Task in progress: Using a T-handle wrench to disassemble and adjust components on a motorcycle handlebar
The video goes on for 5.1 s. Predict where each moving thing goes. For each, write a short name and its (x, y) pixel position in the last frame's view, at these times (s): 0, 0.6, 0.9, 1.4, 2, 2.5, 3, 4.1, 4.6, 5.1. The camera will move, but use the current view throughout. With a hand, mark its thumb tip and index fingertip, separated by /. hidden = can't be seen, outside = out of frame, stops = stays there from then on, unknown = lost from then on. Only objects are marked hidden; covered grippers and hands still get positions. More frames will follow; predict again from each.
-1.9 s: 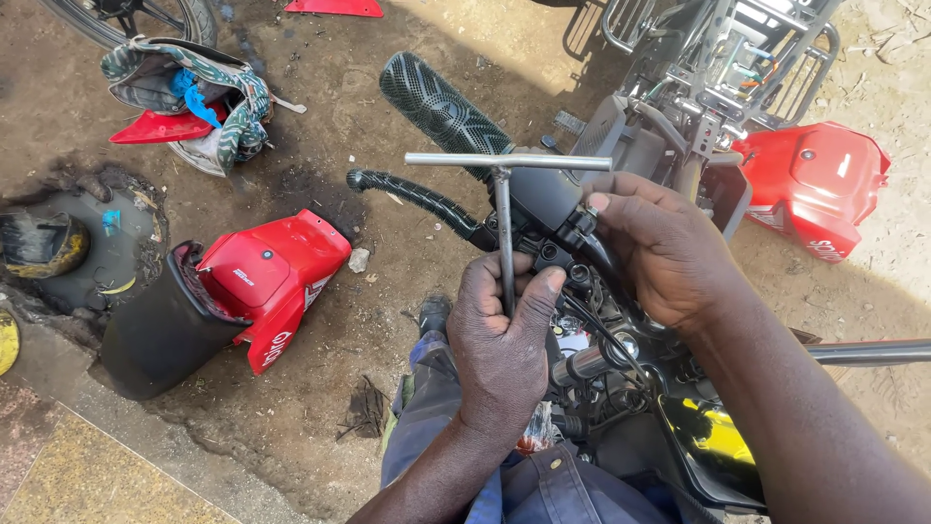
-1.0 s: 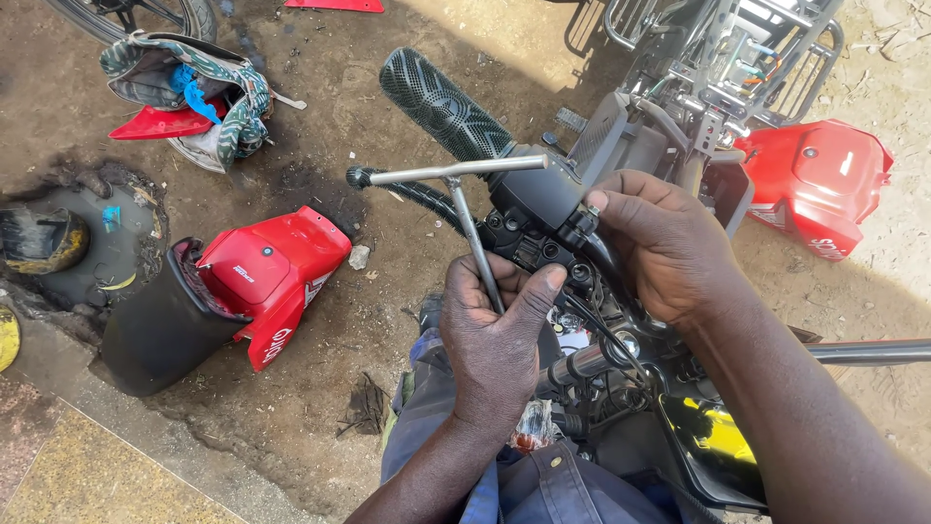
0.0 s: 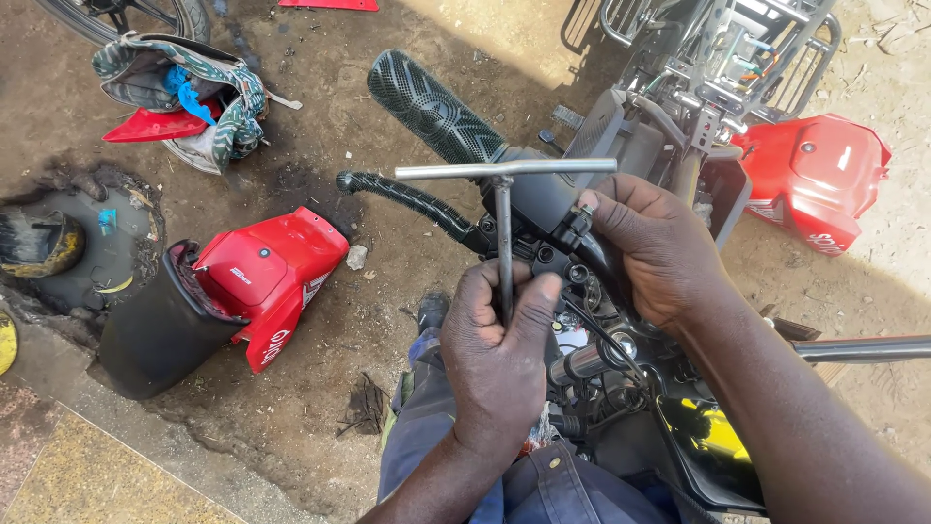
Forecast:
metal T-handle socket wrench: (503, 227) (541, 247) (544, 257) (522, 241) stops
left hand: (557, 283)/(531, 279) (569, 301)/(540, 278) (570, 303)/(540, 277) (571, 301)/(541, 266) (570, 299)/(543, 264) (572, 299)/(543, 265) (570, 299)/(543, 269) (572, 298)/(538, 266) (575, 299)/(537, 264) (577, 299)/(548, 269)
right hand: (581, 199)/(582, 203) (576, 206)/(579, 208) (586, 195)/(593, 216) (585, 203)/(588, 205) (585, 209)/(579, 203) (579, 200)/(584, 213) (581, 204)/(574, 203) (603, 190)/(605, 200) (588, 199)/(608, 214) (596, 199)/(597, 197)

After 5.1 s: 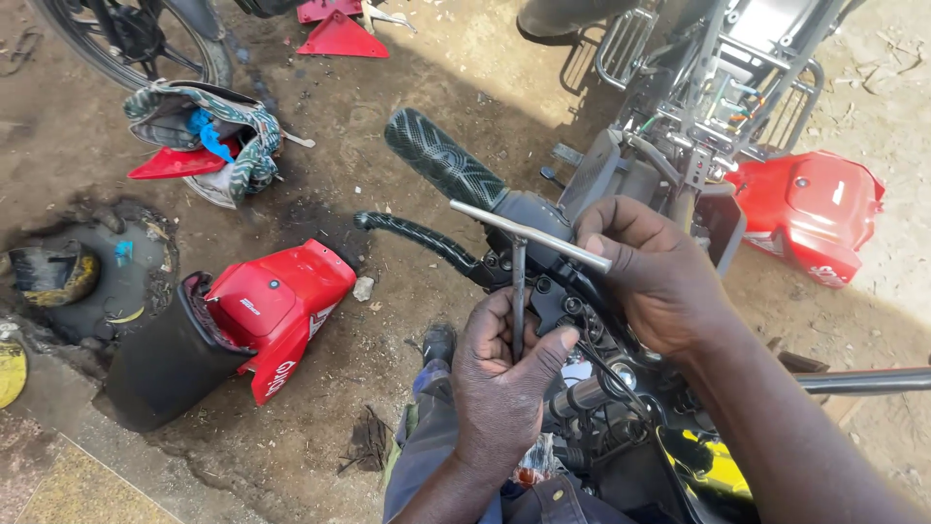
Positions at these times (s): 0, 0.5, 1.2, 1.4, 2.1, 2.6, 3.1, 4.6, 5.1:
metal T-handle socket wrench: (518, 277) (518, 277) (516, 277) (517, 277) (517, 280) (532, 291) (759, 206) (733, 122) (733, 125)
left hand: (571, 332)/(544, 304) (570, 330)/(545, 297) (569, 331)/(541, 300) (569, 332)/(540, 300) (569, 332)/(538, 295) (568, 334)/(544, 306) (574, 336)/(536, 292) stops
right hand: (586, 240)/(588, 238) (578, 243)/(587, 243) (570, 236)/(586, 256) (570, 240)/(591, 256) (572, 244)/(597, 263) (576, 296)/(560, 238) (869, 105)/(770, 175) (756, 68)/(770, 80) (754, 82)/(758, 95)

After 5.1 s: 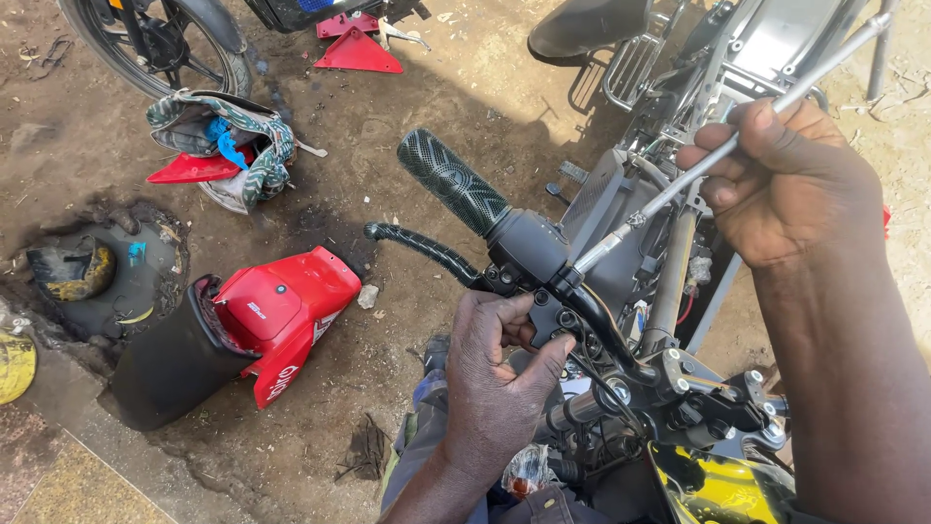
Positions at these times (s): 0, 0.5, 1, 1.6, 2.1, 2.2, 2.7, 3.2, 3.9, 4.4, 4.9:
metal T-handle socket wrench: (723, 151) (710, 143) (711, 141) (704, 141) (703, 120) (709, 110) (665, 165) (682, 147) (691, 157) (688, 159) (677, 154)
left hand: (563, 342)/(531, 303) (586, 243)/(578, 243) (593, 247)/(589, 244) (603, 254)/(578, 238) (604, 244)/(588, 223) (607, 241)/(586, 223) (596, 242)/(569, 231) (593, 241)/(578, 230) (598, 249)/(572, 237) (582, 243)/(569, 236) (583, 238)/(572, 240)
right hand: (743, 113)/(747, 124) (715, 121)/(718, 119) (719, 113)/(719, 113) (720, 124)/(700, 114) outside outside (757, 25)/(777, 31) (896, 30)/(834, 55) (857, 40)/(803, 106) (809, 19)/(786, 41) (764, 35)/(804, 34)

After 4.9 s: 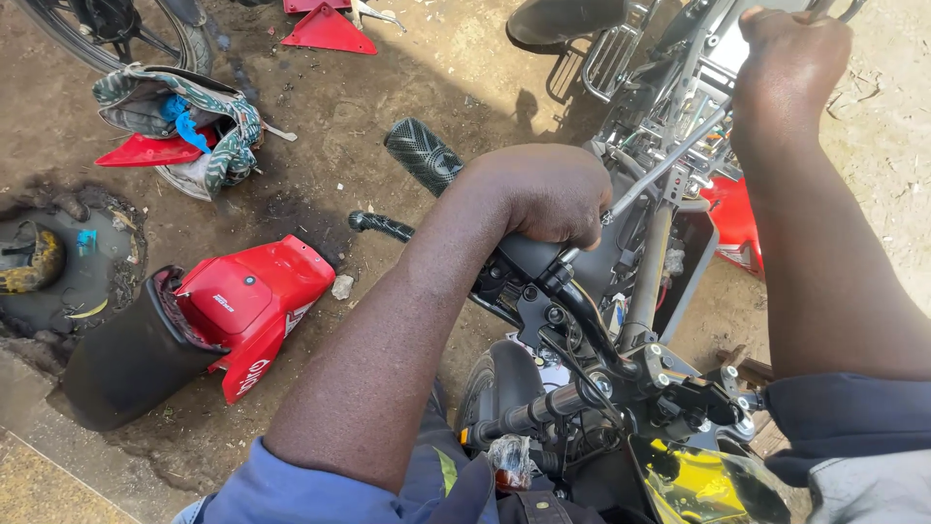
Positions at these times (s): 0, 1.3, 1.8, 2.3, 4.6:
metal T-handle socket wrench: (675, 154) (692, 157) (701, 145) (684, 147) (686, 153)
left hand: (583, 238)/(571, 239) (615, 235)/(582, 221) (630, 219)/(593, 209) (604, 251)/(575, 230) (623, 234)/(589, 212)
right hand: (760, 36)/(799, 38) (846, 3)/(842, 19) outside/(833, 29) outside/(791, 51) unknown

